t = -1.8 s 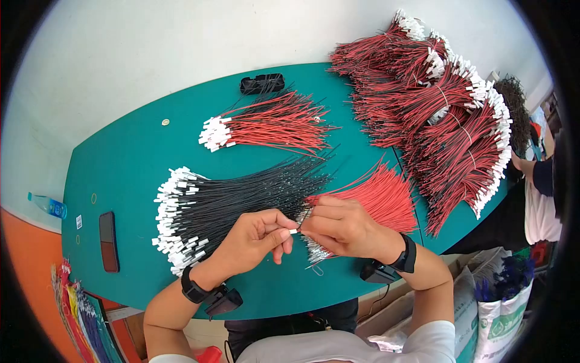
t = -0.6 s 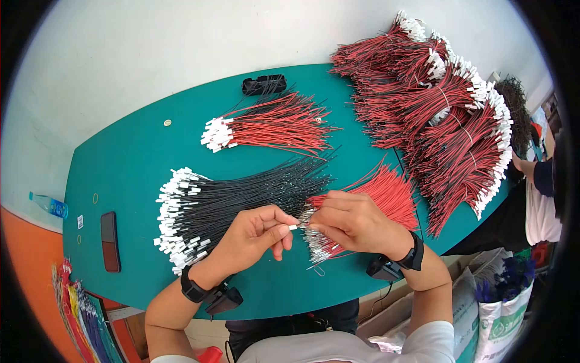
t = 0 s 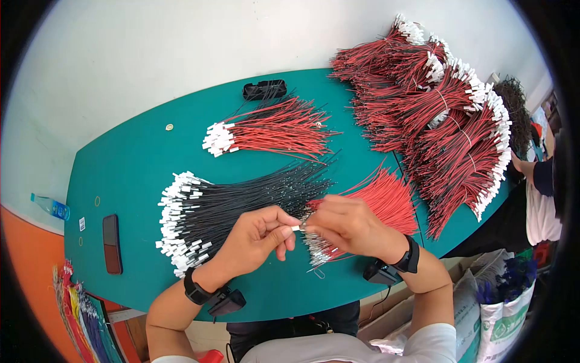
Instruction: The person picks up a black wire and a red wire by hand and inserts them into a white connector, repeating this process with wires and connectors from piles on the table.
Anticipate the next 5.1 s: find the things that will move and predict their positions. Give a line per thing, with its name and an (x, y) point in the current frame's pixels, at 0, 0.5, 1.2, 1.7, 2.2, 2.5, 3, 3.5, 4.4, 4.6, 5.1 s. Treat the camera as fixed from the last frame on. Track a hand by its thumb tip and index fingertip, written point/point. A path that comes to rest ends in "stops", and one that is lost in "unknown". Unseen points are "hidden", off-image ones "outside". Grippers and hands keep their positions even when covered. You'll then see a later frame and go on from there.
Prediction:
black wire with white connector: hidden hidden hidden (245, 195) (304, 205) (308, 213) (307, 208) (305, 211) (311, 211) (311, 212) (321, 206)
red wire with metal terminal: hidden hidden (358, 209) (359, 207) (355, 210) (352, 207) (357, 197) (353, 210) (350, 218) (349, 219) (344, 221)
left hand: (289, 229)/(298, 227) (200, 134)/(201, 131) (191, 215)/(188, 206) (183, 197)/(183, 193) (292, 211)/(300, 212) (305, 221)/(313, 222) (291, 225)/(292, 216) (287, 222)/(286, 217) (292, 231)/(286, 210) (294, 231)/(290, 201) (295, 233)/(290, 202)
right hand: (312, 230)/(315, 226) (339, 213)/(341, 204) (329, 218)/(331, 213) (325, 213)/(327, 208) (320, 217)/(319, 212) (317, 216)/(318, 211) (325, 204)/(327, 198) (321, 220)/(323, 214) (317, 228)/(321, 223) (316, 231)/(319, 227) (312, 233)/(315, 229)

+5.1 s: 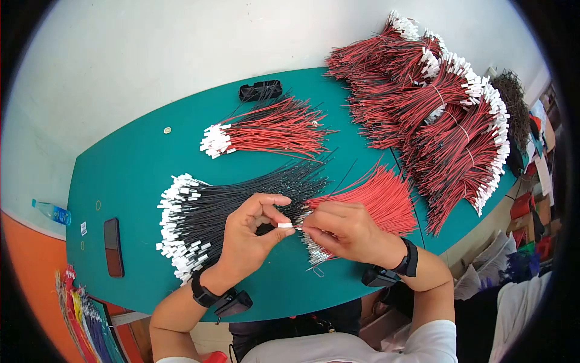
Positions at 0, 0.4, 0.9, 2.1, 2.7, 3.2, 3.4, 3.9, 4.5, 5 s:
black wire with white connector: (317, 204) (312, 210) (293, 151) hidden hidden hidden hidden hidden hidden hidden
red wire with metal terminal: (341, 219) (337, 221) (294, 154) hidden hidden hidden hidden hidden hidden hidden
black wire with white connector: hidden hidden hidden hidden (247, 193) (303, 209) (314, 197) (315, 191) (303, 201) (304, 210)
red wire with metal terminal: hidden hidden hidden hidden (358, 211) (347, 214) (347, 202) (347, 195) (344, 211) (344, 214)
left hand: (292, 232)/(286, 201) (295, 235)/(292, 205) (249, 144)/(246, 138) (181, 214)/(179, 210) (194, 197)/(192, 195) (292, 224)/(294, 220) (291, 221)/(292, 208) (273, 213)/(273, 202) (274, 209)/(276, 206) (282, 214)/(287, 221)
right hand: (309, 232)/(311, 228) (307, 238)/(309, 234) (337, 179)/(338, 168) (336, 216)/(342, 215) (330, 219)/(332, 216) (314, 223)/(315, 217) (321, 209)/(323, 203) (328, 198)/(331, 192) (318, 222)/(321, 215) (317, 224)/(318, 218)

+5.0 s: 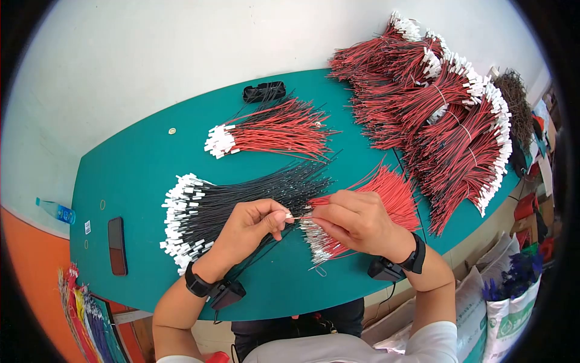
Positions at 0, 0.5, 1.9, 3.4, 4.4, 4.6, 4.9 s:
black wire with white connector: hidden hidden hidden hidden (303, 218) (310, 198) (308, 200)
red wire with metal terminal: hidden hidden hidden hidden (341, 224) (350, 213) (352, 210)
left hand: (285, 213)/(290, 220) (287, 214)/(291, 224) (295, 228)/(296, 233) (199, 221)/(196, 213) (294, 224)/(293, 216) (286, 214)/(288, 197) (277, 211)/(278, 197)
right hand: (319, 222)/(321, 216) (320, 222)/(322, 216) (312, 235)/(314, 231) (343, 218)/(337, 214) (312, 237)/(314, 228) (324, 226)/(326, 218) (325, 222)/(326, 215)

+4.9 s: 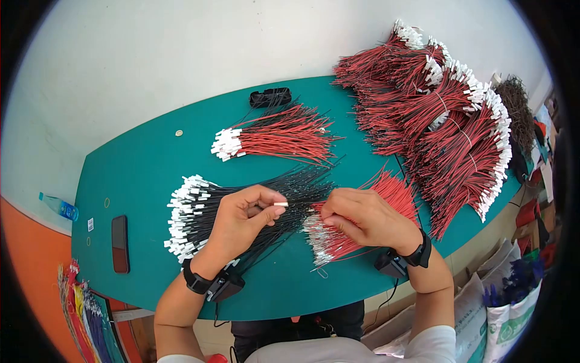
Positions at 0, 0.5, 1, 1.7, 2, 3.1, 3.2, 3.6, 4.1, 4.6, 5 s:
black wire with white connector: (312, 202) (315, 201) (316, 204) (314, 207) (313, 210) (310, 216) (310, 217) (311, 219) (309, 161) hidden hidden
red wire with metal terminal: (353, 211) (353, 208) (353, 208) (351, 211) (350, 213) (346, 219) (347, 219) (344, 221) (310, 163) hidden hidden
left hand: (281, 212)/(283, 199) (287, 212)/(291, 208) (288, 214)/(292, 210) (290, 218)/(297, 214) (292, 219)/(297, 214) (293, 223)/(297, 218) (294, 224)/(299, 220) (297, 227)/(303, 223) (259, 151)/(262, 149) (196, 178)/(199, 174) (195, 213)/(194, 206)
right hand: (328, 223)/(329, 217) (326, 215)/(330, 208) (326, 213)/(332, 207) (327, 219)/(328, 212) (326, 222)/(329, 215) (315, 229)/(318, 223) (316, 227)/(320, 221) (315, 229)/(315, 223) (338, 196)/(337, 184) (342, 221)/(342, 216) (338, 222)/(342, 219)

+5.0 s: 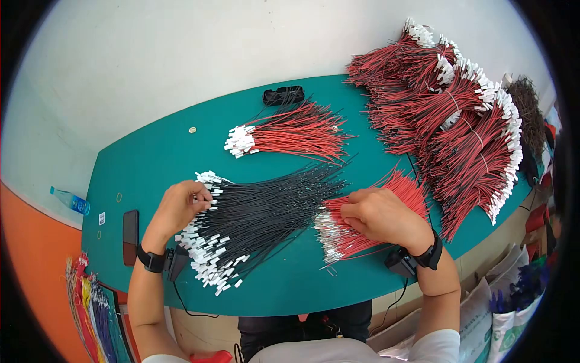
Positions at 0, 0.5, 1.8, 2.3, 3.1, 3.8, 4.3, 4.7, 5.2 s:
black wire with white connector: hidden (267, 197) (323, 205) (324, 205) (326, 211) (328, 216) (329, 187) hidden hidden
red wire with metal terminal: hidden (374, 208) (364, 208) (365, 208) (363, 213) (359, 215) (333, 187) hidden hidden
left hand: (207, 208)/(206, 202) (207, 203)/(205, 198) (304, 214)/(308, 205) (305, 213)/(311, 206) (309, 220)/(314, 214) (313, 226)/(317, 221) (292, 182)/(295, 180) (229, 128)/(228, 125) (204, 201)/(204, 193)
right hand: (349, 220)/(353, 217) (342, 211)/(343, 206) (335, 216)/(336, 211) (336, 216)/(339, 212) (333, 223)/(335, 218) (329, 230)/(333, 228) (349, 193)/(349, 186) (348, 201)/(351, 196) (349, 220)/(354, 216)

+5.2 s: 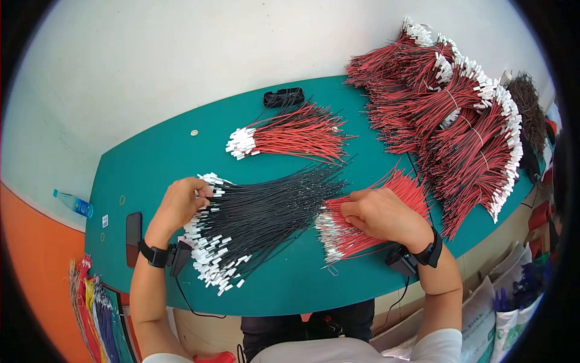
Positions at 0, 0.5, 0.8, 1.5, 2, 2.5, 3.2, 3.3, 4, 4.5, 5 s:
black wire with white connector: hidden hidden hidden (246, 206) (254, 196) (325, 201) (327, 204) (326, 204) (334, 201) stops
red wire with metal terminal: hidden (369, 209) (365, 210) (364, 211) (361, 210) (359, 212) (358, 209) (357, 209) (356, 210) (357, 212) (355, 216)
left hand: (207, 202)/(206, 194) (213, 195)/(212, 192) (207, 195)/(206, 192) (190, 215)/(187, 207) (199, 196)/(196, 194) (299, 215)/(297, 201) (297, 218)/(298, 209) (297, 218)/(298, 209) (298, 221)/(299, 212) (300, 222)/(301, 213) (304, 229)/(307, 220)
right hand: (350, 219)/(354, 215) (341, 218)/(344, 211) (339, 221)/(342, 214) (339, 222)/(342, 216) (337, 221)/(339, 215) (336, 221)/(340, 216) (336, 216)/(340, 212) (335, 216)/(339, 212) (335, 219)/(337, 214) (334, 221)/(338, 217) (328, 227)/(331, 223)

